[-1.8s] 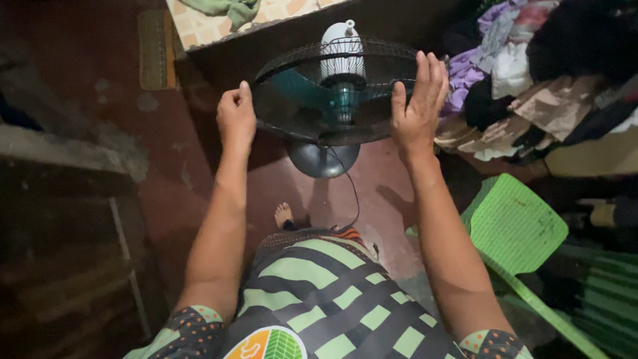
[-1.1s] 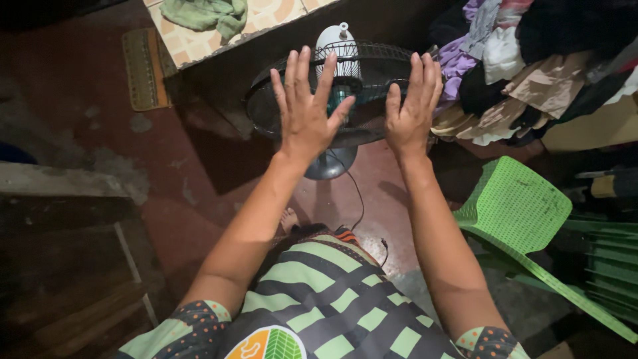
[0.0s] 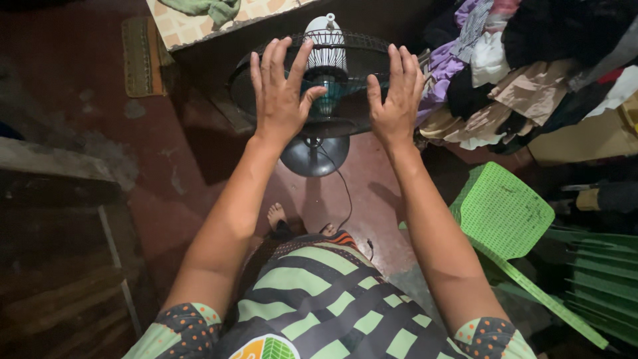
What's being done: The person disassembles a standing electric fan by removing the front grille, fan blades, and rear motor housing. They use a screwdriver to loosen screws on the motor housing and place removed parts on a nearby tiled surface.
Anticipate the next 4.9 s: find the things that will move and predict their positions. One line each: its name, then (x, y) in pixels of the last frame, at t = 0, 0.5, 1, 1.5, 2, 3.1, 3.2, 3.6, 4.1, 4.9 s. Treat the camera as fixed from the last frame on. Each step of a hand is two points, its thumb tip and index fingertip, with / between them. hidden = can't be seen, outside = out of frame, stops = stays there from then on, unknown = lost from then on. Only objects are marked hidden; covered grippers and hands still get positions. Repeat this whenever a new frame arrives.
black wire front fan grille: (325, 110) (325, 103) (323, 97) (320, 100) (319, 113) (317, 115) (319, 112) (323, 113) (313, 113) (306, 120)
standing fan with white motor housing: (326, 66) (321, 64) (317, 58) (313, 62) (309, 66) (311, 70) (313, 68) (320, 65) (321, 62) (312, 70)
left hand: (326, 89)/(309, 43) (219, 71)/(211, 66) (219, 70)/(223, 86) (219, 74)/(222, 86) (217, 88)/(217, 100) (204, 63)/(215, 66) (204, 61)/(221, 66) (207, 56)/(229, 64) (201, 52)/(225, 61) (187, 68)/(210, 75)
right hand: (370, 78)/(393, 46) (424, 64)/(427, 57) (425, 64)/(423, 65) (431, 67)/(428, 71) (440, 93)/(430, 99) (427, 86)/(423, 96) (428, 88)/(421, 94) (434, 106)/(430, 105) (398, 121)/(391, 119) (386, 127)/(383, 126)

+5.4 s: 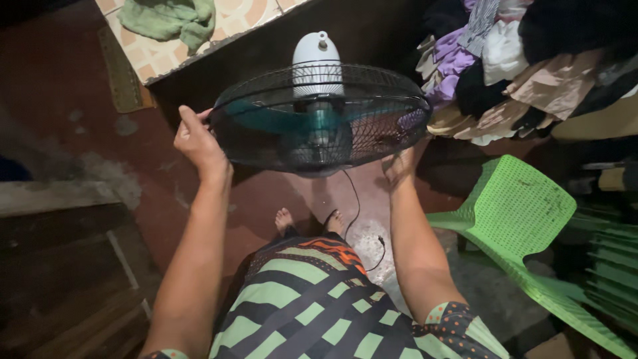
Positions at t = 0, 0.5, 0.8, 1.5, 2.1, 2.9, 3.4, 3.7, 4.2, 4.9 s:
black wire front fan grille: (321, 140) (326, 148) (380, 189) (452, 76) outside outside outside outside (265, 15) (265, 15)
left hand: (181, 108)/(212, 112) (194, 110)/(224, 122) (252, 151)/(260, 147) outside outside outside (227, 1)/outside outside outside (303, 155)/(311, 139)
right hand: (401, 127)/(397, 121) (405, 142)/(390, 135) (453, 167)/(440, 163) outside outside outside outside outside outside (349, 157)/(340, 154)

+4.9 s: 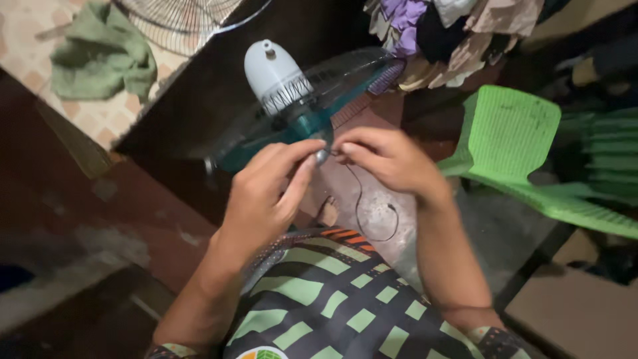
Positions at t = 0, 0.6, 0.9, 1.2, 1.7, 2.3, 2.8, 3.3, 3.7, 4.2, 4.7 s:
standing fan with white motor housing: (287, 98) (298, 87) (298, 86) (305, 94) (307, 94) (307, 89) (308, 85) (277, 87) (278, 82) (278, 80) (283, 81)
teal fan blades: (307, 124) (323, 114) (326, 115) (337, 115) (339, 117) (337, 113) (339, 109) (310, 108) stops
translucent plastic blade cap: hidden (336, 129) (333, 130) (346, 128) (349, 132) (353, 129) (352, 125) (327, 126) (331, 120) (328, 120) (331, 125)
left hand: (310, 169)/(313, 152) (323, 125)/(320, 109) (329, 128)/(321, 104) (341, 131)/(329, 103) (337, 131)/(329, 105) (335, 128)/(327, 100) (338, 125)/(330, 98) (309, 126)/(297, 99) (309, 123)/(296, 98) (307, 121)/(294, 96) (312, 123)/(297, 96)
right hand: (351, 151)/(341, 150) (322, 136)/(323, 127) (332, 128)/(334, 130) (344, 129)/(341, 133) (353, 131)/(343, 139) (346, 134)/(353, 130) (351, 128)/(350, 132) (324, 133)/(325, 132) (323, 125)/(317, 126) (324, 120)/(318, 125) (324, 123)/(322, 123)

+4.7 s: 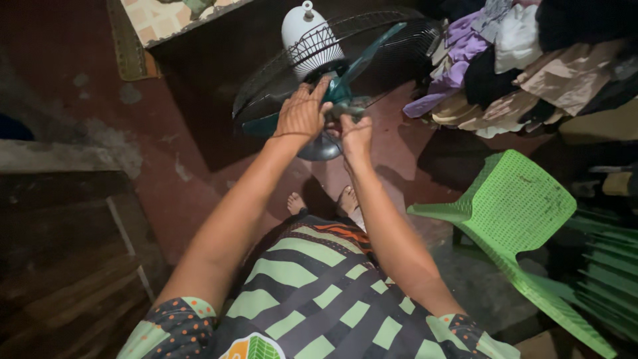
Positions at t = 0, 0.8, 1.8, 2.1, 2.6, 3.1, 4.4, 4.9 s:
right hand: (340, 110)/(338, 111) (338, 116)/(340, 112) (338, 112)/(341, 110) (338, 117)/(345, 118) (343, 115)/(337, 119) (350, 113)/(336, 115) (343, 117)/(339, 120) (346, 117)/(350, 122)

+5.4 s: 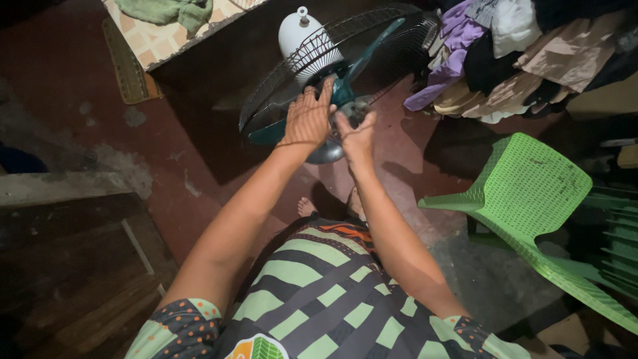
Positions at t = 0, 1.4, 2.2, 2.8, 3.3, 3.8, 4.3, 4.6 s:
standing fan with white motor housing: (317, 63) (314, 68) (253, 39) (263, 14) (270, 12) (277, 32) (285, 74) (278, 91)
teal fan blades: (340, 92) (316, 98) stops
translucent plastic blade cap: (352, 113) (350, 118) outside (221, 15) (216, 13) (200, 9) (200, 9) hidden
left hand: (334, 109)/(327, 77) (355, 141)/(342, 92) outside (231, 27)/(217, 12) (224, 23)/(209, 5) (245, 11)/(246, 11) (307, 115)/(309, 95) (303, 146)/(301, 128)
right hand: (341, 112)/(352, 109) (367, 124)/(356, 102) (292, 13)/outside outside outside (312, 15)/outside (337, 101)/(328, 82) (323, 134)/(317, 123)

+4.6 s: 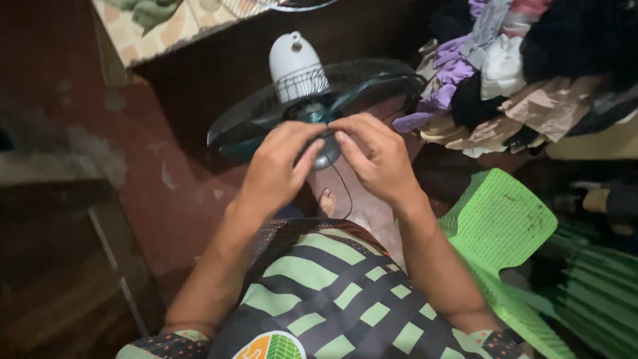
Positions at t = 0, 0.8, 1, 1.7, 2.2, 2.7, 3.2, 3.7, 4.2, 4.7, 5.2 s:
standing fan with white motor housing: (303, 90) (308, 89) (308, 89) (319, 97) (324, 101) (327, 96) (323, 98) (323, 94) (325, 91) (324, 97) (328, 93)
teal fan blades: (315, 114) (329, 118) (334, 117) (336, 127) (337, 132) (340, 127) (339, 129) (338, 130) (341, 131) (337, 135) (344, 134)
left hand: (319, 147)/(319, 129) (322, 133)/(317, 109) (324, 134)/(320, 108) (326, 148)/(327, 111) (328, 157)/(330, 117) (332, 155)/(330, 115) (340, 168)/(331, 114) (339, 166)/(330, 116) (338, 155)/(334, 114) (330, 154)/(331, 121) (336, 158)/(335, 117)
right hand: (340, 137)/(336, 126) (331, 135)/(340, 123) (339, 139)/(340, 136) (348, 153)/(352, 132) (333, 153)/(350, 128) (337, 148)/(355, 125) (333, 148)/(351, 122) (331, 150)/(347, 116) (334, 146)/(345, 119) (336, 152)/(344, 123) (340, 150)/(349, 120)

